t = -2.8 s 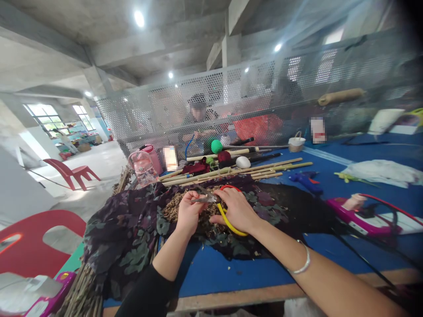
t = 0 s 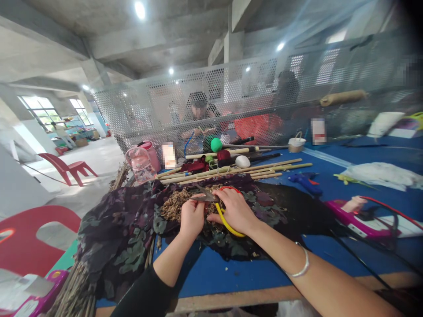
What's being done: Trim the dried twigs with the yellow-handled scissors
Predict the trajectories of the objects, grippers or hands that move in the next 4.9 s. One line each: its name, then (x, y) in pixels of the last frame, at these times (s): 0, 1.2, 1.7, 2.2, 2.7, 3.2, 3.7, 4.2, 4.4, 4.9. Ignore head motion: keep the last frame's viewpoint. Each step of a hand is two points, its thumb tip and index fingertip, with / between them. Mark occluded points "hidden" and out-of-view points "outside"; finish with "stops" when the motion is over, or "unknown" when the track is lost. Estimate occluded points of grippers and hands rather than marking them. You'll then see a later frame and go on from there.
yellow-handled scissors: (217, 204) (219, 206) (217, 205) (219, 203) (219, 204) (218, 205) (219, 206) (228, 197) (229, 186) (223, 192)
left hand: (206, 198)/(209, 199) (203, 200)/(206, 208) (204, 198)/(206, 203) (203, 193)/(204, 196) (205, 197)/(206, 197) (205, 197)/(208, 200) (202, 198)/(205, 202) (200, 208)/(203, 204) (211, 222)/(212, 213) (201, 205)/(205, 205)
right hand: (209, 215)/(213, 194) (211, 218)/(213, 198) (211, 215)/(213, 198) (211, 217)/(214, 195) (210, 219)/(213, 195) (211, 217)/(213, 199) (212, 214)/(214, 198) (222, 202)/(224, 186) (227, 188)/(223, 180) (223, 193)/(220, 182)

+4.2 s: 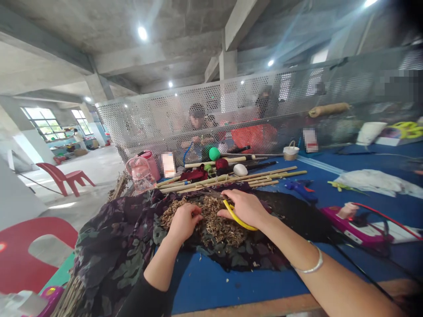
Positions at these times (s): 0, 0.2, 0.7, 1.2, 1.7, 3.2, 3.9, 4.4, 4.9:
yellow-handled scissors: (227, 205) (228, 194) (222, 200) (223, 208) (222, 208) (219, 214) stops
left hand: (200, 216)/(203, 213) (212, 231)/(212, 222) (201, 213)/(206, 213) (200, 209)/(201, 213) (205, 205)/(208, 209) (204, 208)/(209, 214) (203, 206)/(207, 207) (202, 206)/(206, 211) (204, 206)/(206, 207)
right hand: (222, 210)/(223, 194) (226, 196)/(222, 188) (223, 201)/(219, 191) (223, 209)/(219, 199) (216, 218)/(216, 199) (211, 229)/(212, 203) (210, 230)/(212, 202) (211, 223)/(212, 203) (210, 224)/(211, 204)

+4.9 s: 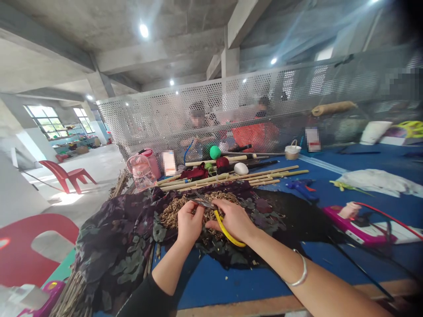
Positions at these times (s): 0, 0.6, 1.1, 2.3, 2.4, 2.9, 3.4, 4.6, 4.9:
yellow-handled scissors: (217, 212) (216, 212) (217, 212) (217, 212) (217, 212) (227, 207) (229, 204) (226, 208) (225, 207)
small dried twig: (200, 206) (201, 207) (202, 205) (201, 205) (200, 205) (189, 203) hidden hidden hidden
left hand: (203, 204)/(205, 205) (204, 206)/(207, 209) (204, 204)/(206, 210) (203, 205)/(205, 212) (204, 205)/(205, 212) (191, 205)/(193, 211) (205, 219)/(207, 212) (194, 207)/(197, 208) (201, 205)/(200, 202)
right hand: (209, 222)/(211, 203) (207, 226)/(210, 202) (210, 220)/(210, 204) (209, 221)/(212, 206) (210, 221)/(212, 206) (219, 218)/(219, 198) (222, 211)/(222, 197) (219, 214)/(218, 200) (218, 213)/(218, 199)

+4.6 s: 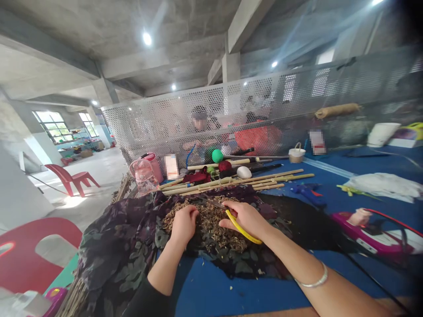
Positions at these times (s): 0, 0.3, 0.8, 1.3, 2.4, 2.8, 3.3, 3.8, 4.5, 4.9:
yellow-handled scissors: (230, 214) (229, 213) (226, 213) (220, 217) stops
small dried twig: (197, 210) (201, 209) (203, 208) stops
left hand: (197, 213)/(200, 214) (204, 210)/(203, 208) (206, 206)/(205, 209) (211, 209)/(210, 211) (208, 207)/(208, 211) (209, 209)/(210, 211) (208, 210)/(210, 213) (208, 209)/(209, 213) (207, 209)/(209, 210) (207, 211)/(209, 215)
right hand: (222, 221)/(221, 206) (221, 219)/(221, 205) (218, 222)/(219, 204) (211, 233)/(215, 206) (213, 226)/(215, 207) (211, 231)/(215, 208) (212, 228)/(216, 209) stops

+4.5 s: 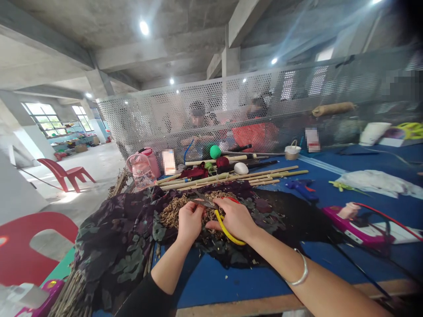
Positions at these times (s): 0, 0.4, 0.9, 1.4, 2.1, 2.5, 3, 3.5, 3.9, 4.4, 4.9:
yellow-handled scissors: (217, 211) (219, 211) (230, 198) (228, 200) (226, 201) (226, 201) (224, 202) (223, 203) (218, 208) stops
small dried twig: hidden hidden hidden hidden hidden hidden (202, 212) (201, 201) (205, 205) stops
left hand: (205, 203)/(206, 204) (205, 204)/(206, 209) (185, 206)/(192, 198) (201, 214)/(207, 211) (203, 213)/(205, 212) (194, 211)/(199, 211) (201, 214)/(202, 216) (204, 200)/(202, 200) (210, 203)/(208, 205) (208, 205)/(211, 208) (209, 205)/(211, 209)
right hand: (209, 222)/(212, 202) (211, 221)/(215, 207) (222, 206)/(225, 194) (220, 205)/(223, 194) (218, 207)/(221, 196) (219, 208)/(221, 197) (218, 208)/(220, 198) (216, 212)/(218, 196) (210, 221)/(213, 199) stops

